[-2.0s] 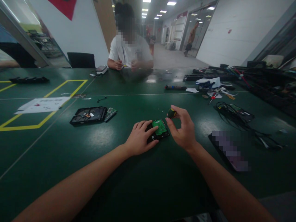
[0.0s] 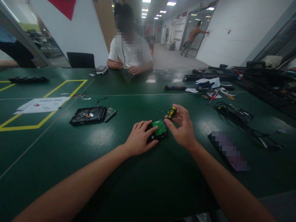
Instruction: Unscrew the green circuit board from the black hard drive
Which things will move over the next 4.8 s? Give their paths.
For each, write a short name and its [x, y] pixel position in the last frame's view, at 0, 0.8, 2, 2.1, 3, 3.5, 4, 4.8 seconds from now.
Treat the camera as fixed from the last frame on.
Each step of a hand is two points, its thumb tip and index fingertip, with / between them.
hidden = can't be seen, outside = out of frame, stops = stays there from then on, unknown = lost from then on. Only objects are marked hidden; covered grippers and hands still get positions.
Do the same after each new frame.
right hand: [168, 120]/[173, 105] [171, 117]/[173, 106] [173, 117]/[173, 105] [173, 117]/[173, 105] [174, 116]/[173, 106] [175, 115]/[172, 107] [171, 112]/[170, 105] [174, 109]/[170, 106]

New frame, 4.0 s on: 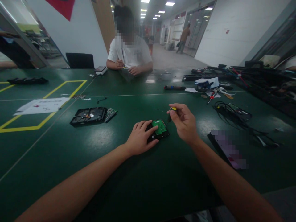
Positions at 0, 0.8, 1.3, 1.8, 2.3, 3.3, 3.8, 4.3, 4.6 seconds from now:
right hand: [171, 112]/[171, 105] [174, 108]/[170, 106] [176, 108]/[173, 108] [177, 107]/[171, 110] [173, 108]/[168, 111] [174, 106]/[171, 114] [174, 106]/[170, 113] [173, 107]/[168, 113] [177, 104]/[169, 112]

